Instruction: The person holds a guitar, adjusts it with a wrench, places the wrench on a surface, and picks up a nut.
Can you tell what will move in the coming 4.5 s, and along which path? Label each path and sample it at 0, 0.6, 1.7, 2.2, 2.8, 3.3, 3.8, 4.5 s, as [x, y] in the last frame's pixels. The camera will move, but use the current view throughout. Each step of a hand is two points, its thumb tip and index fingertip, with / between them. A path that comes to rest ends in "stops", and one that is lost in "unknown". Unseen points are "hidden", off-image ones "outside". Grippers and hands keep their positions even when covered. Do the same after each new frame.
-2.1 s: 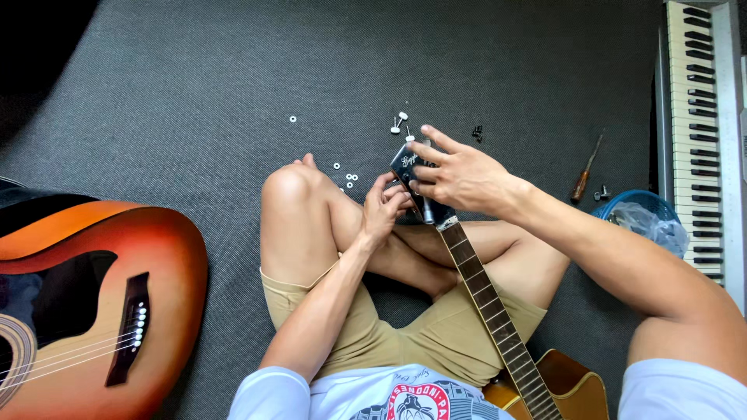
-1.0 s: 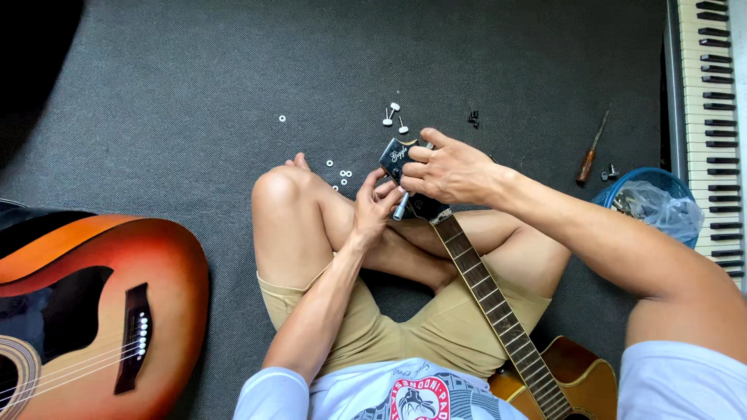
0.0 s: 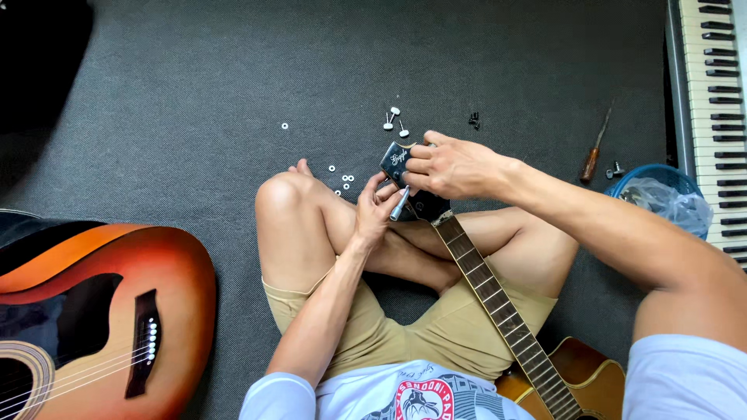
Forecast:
silver Y-shaped socket wrench: [412, 184] [412, 182] [411, 182] [410, 181] [411, 181] [414, 176] [430, 174] [411, 187]
right hand: [410, 187]/[416, 178] [408, 182]/[411, 179] [409, 180]/[412, 178] [416, 179]/[411, 178] [415, 182]/[413, 182] [411, 176]/[418, 175] [424, 171]/[434, 170] [423, 180]/[407, 182]

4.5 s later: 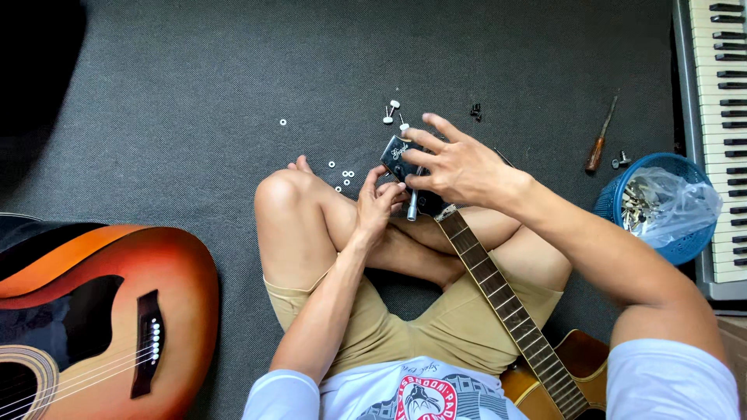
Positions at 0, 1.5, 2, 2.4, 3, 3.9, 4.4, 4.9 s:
right hand: [424, 175]/[408, 178] [422, 179]/[401, 182] [415, 180]/[404, 181] [416, 181]/[409, 182] [411, 176]/[416, 172] [407, 187]/[408, 177] stops

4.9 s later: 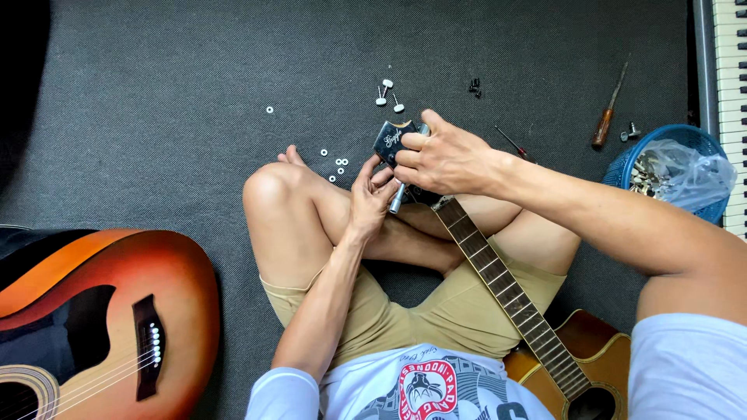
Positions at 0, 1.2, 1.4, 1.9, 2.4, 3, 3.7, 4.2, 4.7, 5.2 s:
silver Y-shaped socket wrench: [407, 173] [408, 171] [407, 172] [406, 171] [407, 170] [407, 170] [406, 171] [407, 169] [435, 152] [517, 122]
right hand: [402, 176]/[407, 167] [402, 174]/[408, 163] [403, 171]/[408, 162] [403, 171]/[407, 163] [402, 170]/[408, 162] [406, 164]/[406, 162] [410, 167]/[408, 163] [412, 168]/[410, 166] [435, 155]/[432, 153] [513, 115]/[505, 131]

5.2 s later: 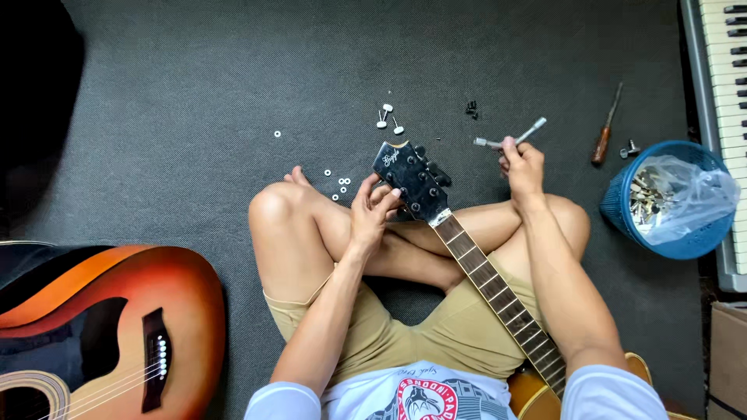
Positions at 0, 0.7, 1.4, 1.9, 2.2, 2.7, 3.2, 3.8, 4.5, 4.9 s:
brown acoustic guitar with black headstock: [501, 302] [500, 298] [498, 299] [496, 296] [499, 296] [492, 290] stops
silver Y-shaped socket wrench: [510, 144] [493, 156] [490, 159] [482, 162] stops
small black nut: hidden hidden hidden hidden [475, 115] [472, 113] [439, 139] [390, 171] stops
left hand: [396, 192]/[382, 175] [397, 198]/[378, 175] [394, 196]/[378, 174] [400, 200]/[379, 177] [393, 191]/[380, 176] [383, 180]/[384, 175] [389, 178]/[386, 172] stops
right hand: [507, 136]/[500, 152] [490, 151]/[491, 159] [484, 153]/[489, 155] [482, 157]/[481, 162] [489, 131]/[490, 127] [473, 120]/[474, 118] [440, 144]/[437, 133] [394, 177]/[388, 169] [395, 180]/[383, 168] [392, 177]/[380, 166]

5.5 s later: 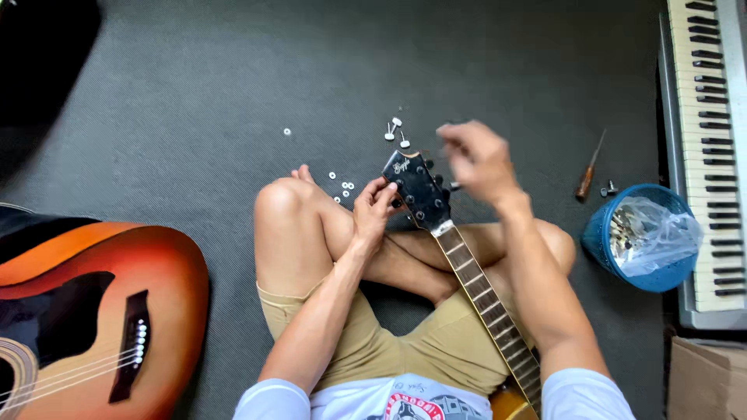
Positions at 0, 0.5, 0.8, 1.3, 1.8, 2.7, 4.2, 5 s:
brown acoustic guitar with black headstock: [487, 303] [487, 305] [485, 302] [483, 302] [482, 301] [465, 280] stops
silver Y-shaped socket wrench: [470, 183] [476, 182] [486, 155] [408, 165] [403, 172] [396, 176] [402, 172] [403, 174]
right hand: [449, 145]/[441, 133] [476, 194]/[484, 188] [477, 171]/[480, 167] [405, 177]/[405, 169] [401, 187]/[404, 176] stops

